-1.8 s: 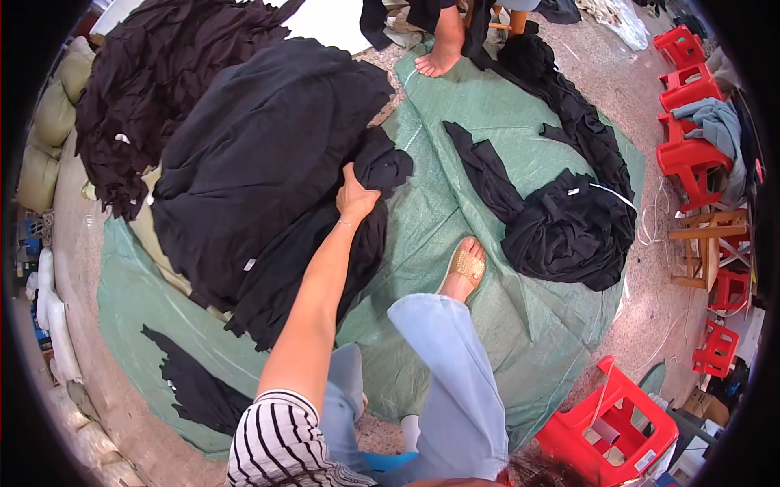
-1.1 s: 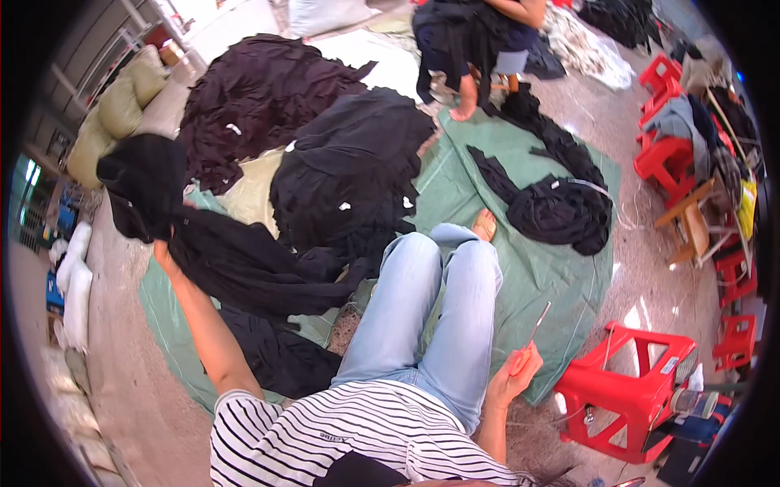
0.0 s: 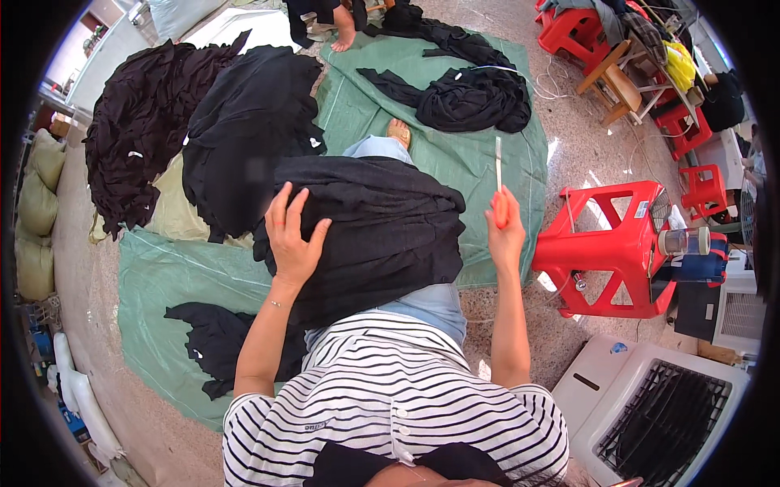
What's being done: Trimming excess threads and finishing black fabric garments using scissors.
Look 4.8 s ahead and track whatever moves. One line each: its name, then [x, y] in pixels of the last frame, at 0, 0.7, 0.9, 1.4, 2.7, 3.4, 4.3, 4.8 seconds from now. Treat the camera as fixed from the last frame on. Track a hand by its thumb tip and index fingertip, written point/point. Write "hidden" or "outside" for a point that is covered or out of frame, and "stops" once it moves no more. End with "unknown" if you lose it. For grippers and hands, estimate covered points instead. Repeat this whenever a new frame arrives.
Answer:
orange-handled thread trimmer: [500, 198] [560, 123] [565, 101] [605, 142] [475, 265] [453, 274] [473, 268] [484, 269]
black buttoned garment: [372, 231] [384, 196] [360, 149] [300, 230] [342, 210] [342, 210] [358, 222] [355, 229]
left hand: [326, 220]/[306, 190] [308, 151]/[299, 138] [233, 124]/[240, 107] [137, 208]/[135, 182] [409, 253]/[409, 248] [392, 213]/[394, 208] [412, 201]/[417, 198] [404, 190]/[409, 183]
right hand: [491, 210]/[509, 186] [543, 139]/[554, 116] [546, 117]/[560, 93] [570, 140]/[593, 102] [469, 280]/[485, 264] [450, 291]/[471, 289] [467, 283]/[489, 288] [475, 284]/[491, 284]

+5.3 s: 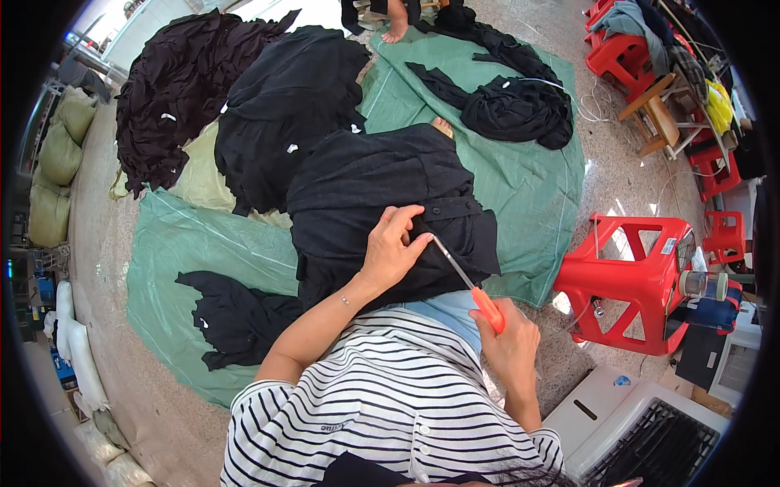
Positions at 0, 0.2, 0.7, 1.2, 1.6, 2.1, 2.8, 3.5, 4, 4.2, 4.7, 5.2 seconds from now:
orange-handled thread trimmer: [479, 297] [477, 300] [484, 302] [515, 332] [484, 310] [586, 287] [571, 242] [553, 202] [524, 227] [518, 201] [503, 198] [664, 246]
black buttoned garment: [378, 207] [374, 208] [387, 212] [399, 216] [404, 212] [418, 135] [211, 211] [224, 318] [235, 319] stops
black buttoned garment: hidden hidden hidden hidden hidden [410, 239] [410, 239] [410, 239] [410, 239] [398, 235] [397, 233] [426, 240]
left hand: [428, 238]/[420, 212] [430, 238]/[420, 212] [431, 240]/[415, 213] [448, 289]/[465, 268] [454, 288]/[468, 265] [394, 68]/[402, 75] [143, 150]/[137, 141] [207, 323]/[205, 325] [378, 294]/[369, 259] [383, 281]/[378, 254] [405, 292]/[385, 249] [363, 274]/[364, 248]
right hand: [473, 313]/[491, 310] [472, 314]/[493, 317] [480, 319]/[500, 321] [510, 346]/[528, 349] [480, 324]/[500, 323] [570, 288]/[576, 287] [555, 241]/[568, 229] [533, 213]/[543, 205] [510, 237]/[518, 232] [508, 207]/[511, 203] [489, 206]/[497, 200] [631, 235]/[671, 213]

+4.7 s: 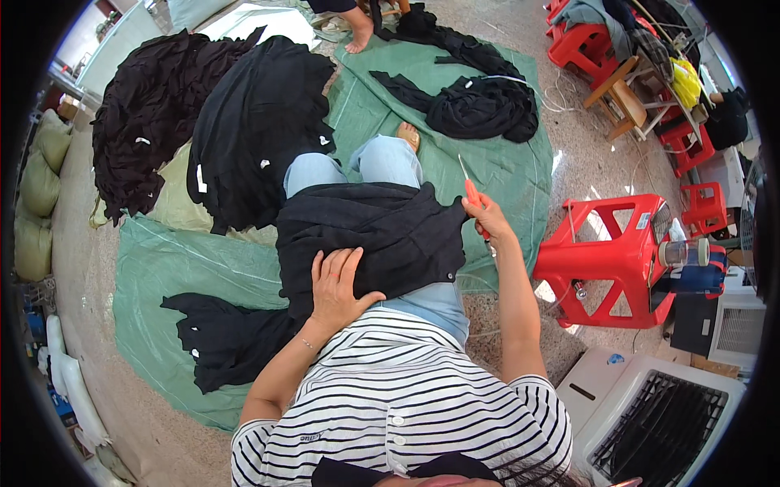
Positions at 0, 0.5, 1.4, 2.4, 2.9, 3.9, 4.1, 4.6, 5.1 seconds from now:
orange-handled thread trimmer: [472, 192] [633, 216] [464, 192] [484, 238] [468, 231] [462, 274] [471, 279] [493, 276] [505, 264]
black buttoned garment: [372, 237] [397, 240] [361, 235] [377, 235] [373, 235] [360, 233] [363, 226] [367, 212] [367, 207]
left hand: [384, 292]/[360, 251] [341, 278]/[339, 252] [378, 204]/[380, 195] [413, 182]/[419, 179] [406, 173]/[406, 173] [400, 226]/[398, 207] [406, 233]/[404, 209] [432, 272]/[441, 233] [441, 257]/[446, 226]
right hand: [459, 201]/[466, 195] [598, 209]/[638, 185] [453, 209]/[466, 184] [479, 252]/[496, 252] [465, 245]/[487, 250] [462, 290]/[480, 288] [469, 294]/[486, 289] [488, 288]/[506, 293] [498, 275]/[512, 279]

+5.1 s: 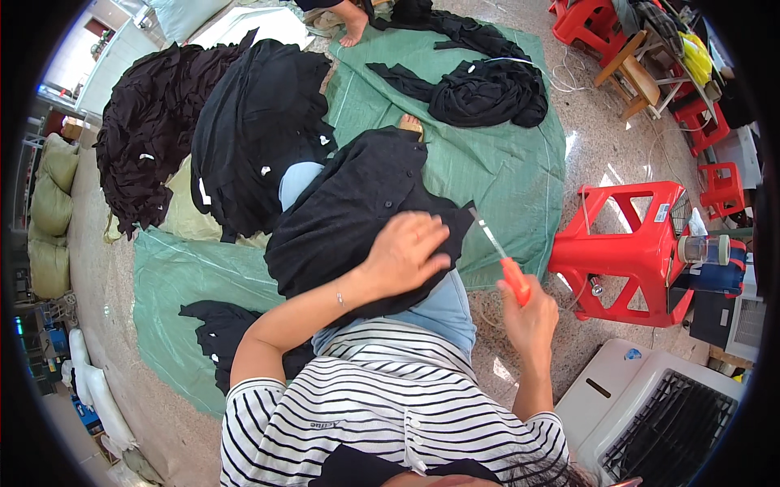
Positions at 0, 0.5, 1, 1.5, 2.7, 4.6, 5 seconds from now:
orange-handled thread trimmer: [511, 270] [549, 264] [547, 261] [530, 209] [500, 215] [502, 61] [462, 195]
black buttoned garment: [360, 219] [413, 219] [353, 265] [184, 304] [210, 343] stops
black buttoned garment: hidden hidden hidden [370, 214] [385, 223] [378, 218] [360, 204]
left hand: [442, 265]/[445, 232] [448, 126]/[449, 119] [468, 233]/[475, 219] [47, 358]/[46, 343] [327, 228]/[324, 206] [259, 255]/[257, 251] [365, 232]/[365, 224]
right hand: [503, 282]/[518, 285] [539, 273]/[547, 276] [534, 270]/[544, 273] [517, 220]/[530, 203] [485, 229]/[497, 218] [489, 95]/[512, 52] [457, 221]/[470, 178]

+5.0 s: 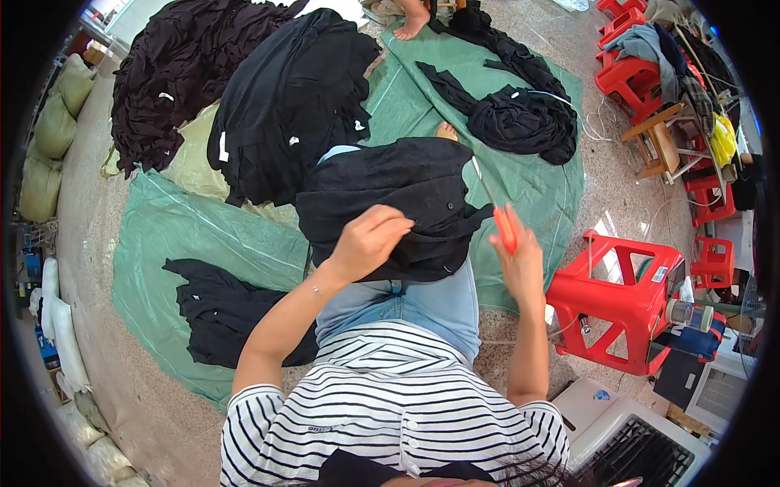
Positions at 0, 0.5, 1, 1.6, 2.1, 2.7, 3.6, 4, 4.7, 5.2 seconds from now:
orange-handled thread trimmer: [501, 219] [461, 291] [494, 281] [490, 275] [473, 307] [477, 305] [524, 292] [541, 287] [542, 218] [512, 221]
black buttoned garment: [396, 201] [392, 197] [384, 196] [386, 210] [390, 213] [390, 214] [401, 216] [379, 212] [197, 244] [247, 320]
left hand: [405, 231]/[409, 224] [415, 219]/[419, 213] [436, 207]/[446, 200] [441, 200]/[445, 194] [428, 220]/[419, 218] [436, 221]/[429, 221] [467, 155]/[456, 126] [469, 244]/[490, 211] [73, 295]/[73, 282] [200, 338]/[192, 330]
right hand: [490, 241]/[512, 205] [453, 305]/[472, 300] [484, 290]/[499, 288] [481, 286]/[497, 288] [465, 320]/[484, 317] [468, 316]/[484, 314] [514, 298]/[523, 299] [530, 291]/[539, 289] [532, 223]/[544, 211] [502, 230]/[514, 225]

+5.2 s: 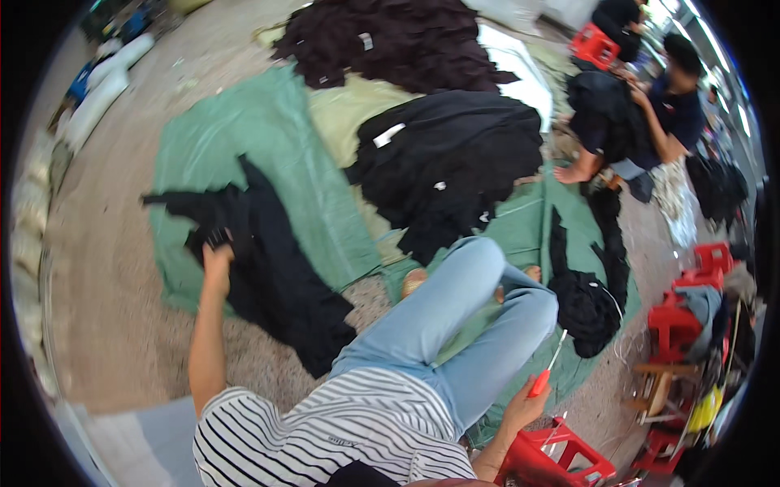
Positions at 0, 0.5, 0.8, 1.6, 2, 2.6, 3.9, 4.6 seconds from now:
orange-handled thread trimmer: [544, 376] hidden hidden hidden hidden [541, 435] [563, 323] [566, 325]
black buttoned garment: [268, 268] [249, 235] stops
bundle of black garments: hidden [468, 161] [468, 161] [489, 145] [388, 104] [512, 283] [478, 310] [476, 307]
left hand: [232, 251]/[230, 237] [452, 179]/[455, 130] [532, 126]/[531, 86] [499, 124]/[496, 116] [371, 86]/[387, 72] [497, 338]/[528, 322] [482, 394]/[487, 393] [484, 395]/[488, 395]

